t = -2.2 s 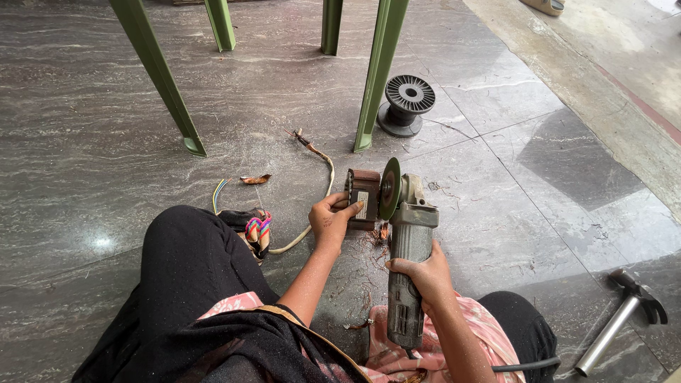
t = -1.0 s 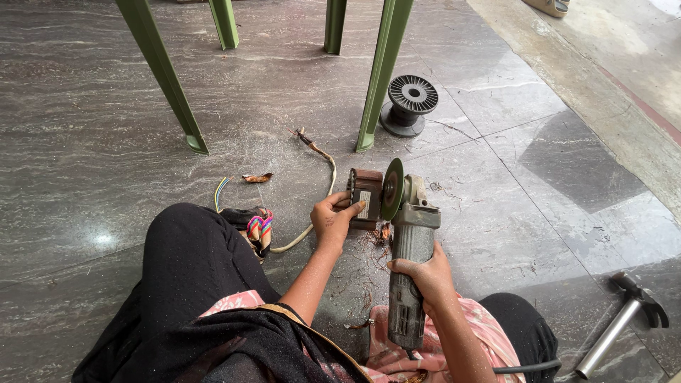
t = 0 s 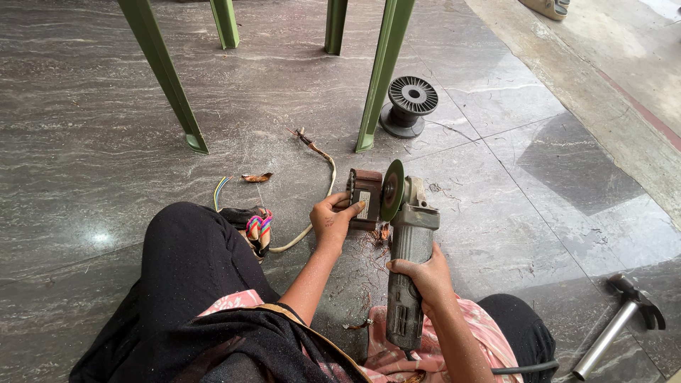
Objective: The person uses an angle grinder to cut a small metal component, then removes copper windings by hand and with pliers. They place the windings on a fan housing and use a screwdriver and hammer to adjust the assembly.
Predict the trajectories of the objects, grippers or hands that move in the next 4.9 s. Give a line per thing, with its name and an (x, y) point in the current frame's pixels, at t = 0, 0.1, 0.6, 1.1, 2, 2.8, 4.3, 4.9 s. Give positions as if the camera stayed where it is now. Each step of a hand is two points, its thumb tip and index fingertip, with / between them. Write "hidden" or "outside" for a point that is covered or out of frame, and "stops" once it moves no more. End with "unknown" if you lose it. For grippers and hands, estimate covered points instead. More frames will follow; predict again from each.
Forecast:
angle grinder with green disc: (409, 248) (409, 249) (429, 247) (420, 245) (407, 252) (406, 250) (409, 247) (415, 246)
brown motor stator with white label: (366, 199) (366, 200) (366, 197) (361, 197) (362, 197) (362, 197) (360, 199) (349, 198)
left hand: (363, 205)/(352, 195) (362, 205)/(351, 195) (363, 202)/(352, 193) (357, 202)/(347, 193) (358, 203)/(348, 193) (359, 204)/(349, 193) (356, 204)/(346, 193) (344, 189)/(344, 188)
right hand: (391, 265)/(408, 243) (391, 264)/(408, 243) (410, 258)/(426, 243) (406, 257)/(418, 243) (392, 264)/(404, 250) (393, 264)/(402, 251) (400, 258)/(400, 254) (405, 257)/(406, 250)

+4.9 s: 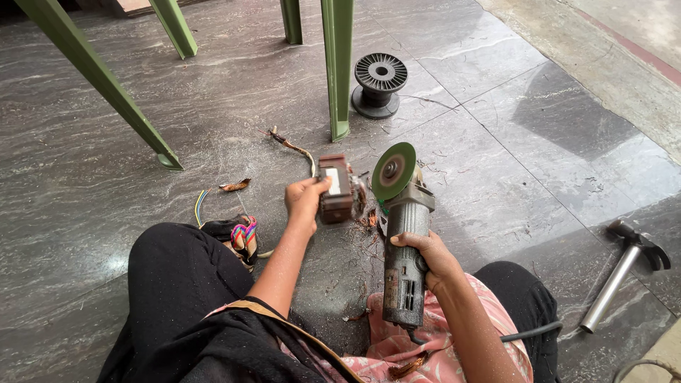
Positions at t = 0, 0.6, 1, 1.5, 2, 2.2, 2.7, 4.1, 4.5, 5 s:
angle grinder with green disc: (406, 227) (418, 222) (428, 221) (429, 221) (412, 223) (397, 228) (386, 229) (400, 232) (412, 227) (445, 219)
left hand: (329, 181)/(329, 179) (340, 230)/(331, 218) (368, 240)/(345, 216) (382, 236)/(353, 208) (321, 215)/(306, 204) (321, 210)/(312, 198) (323, 209)/(315, 202) (313, 187)/(314, 181) (316, 189)/(316, 183) (409, 287)/(401, 243)
right hand: (397, 239)/(399, 232) (407, 231)/(409, 228) (416, 227)/(415, 225) (419, 228)/(419, 225) (400, 237)/(406, 227) (386, 242)/(394, 231) (377, 245)/(386, 233) (389, 246)/(393, 236) (402, 238)/(407, 234) (444, 217)/(427, 220)

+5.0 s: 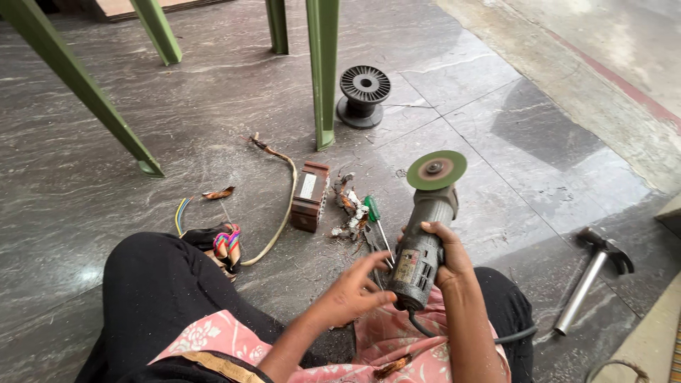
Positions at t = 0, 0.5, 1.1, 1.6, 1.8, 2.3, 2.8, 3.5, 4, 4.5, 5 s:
angle grinder with green disc: (427, 227) (429, 210) (435, 188) (450, 184) (451, 182) (454, 182) (460, 181) stops
left hand: (393, 294)/(385, 250) (403, 265)/(406, 221) (406, 243)/(426, 212) (425, 228)/(439, 222) (427, 227)/(435, 222) (411, 220)/(416, 220) (342, 177)/(349, 175) (337, 158)/(308, 133) (335, 174)/(305, 173) (338, 179)/(312, 181) (368, 178)/(345, 140)
right hand: (426, 224)/(410, 227) (432, 200)/(409, 205) (431, 187)/(414, 191) (446, 197)/(438, 203) (449, 200)/(445, 207) (448, 210)/(461, 211) (339, 327)/(310, 320) (318, 195)/(315, 174) (394, 196)/(405, 186) (369, 197)/(371, 177) (394, 169)/(399, 159)

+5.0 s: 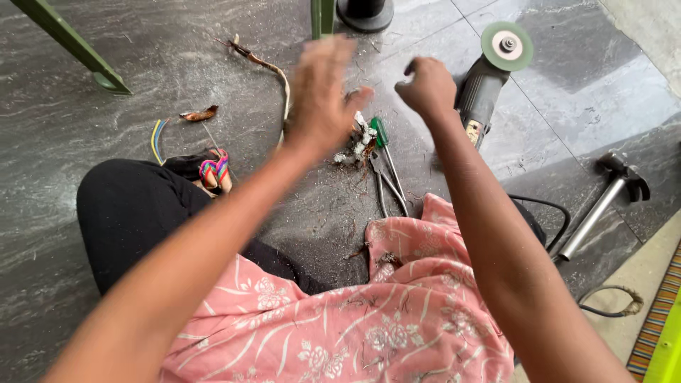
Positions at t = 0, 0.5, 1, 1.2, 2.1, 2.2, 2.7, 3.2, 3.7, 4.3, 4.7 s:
left hand: (374, 91)/(348, 40) (321, 180)/(331, 151) (327, 190)/(329, 167) (326, 181)/(333, 172) (315, 199)/(306, 179) (337, 190)/(336, 178) (410, 175)/(448, 187) (342, 147)/(334, 111) (336, 194)/(333, 176) outside/(388, 341) (361, 365)/(385, 325)
right hand: (400, 83)/(407, 71) (384, 204)/(373, 180) (432, 257)/(416, 224) (420, 235)/(424, 191) (445, 184)/(454, 152) (481, 145)/(463, 133) (437, 127)/(428, 106) (427, 215)/(434, 169) (463, 179)/(476, 149) (389, 245)/(387, 236) (401, 171)/(416, 159)

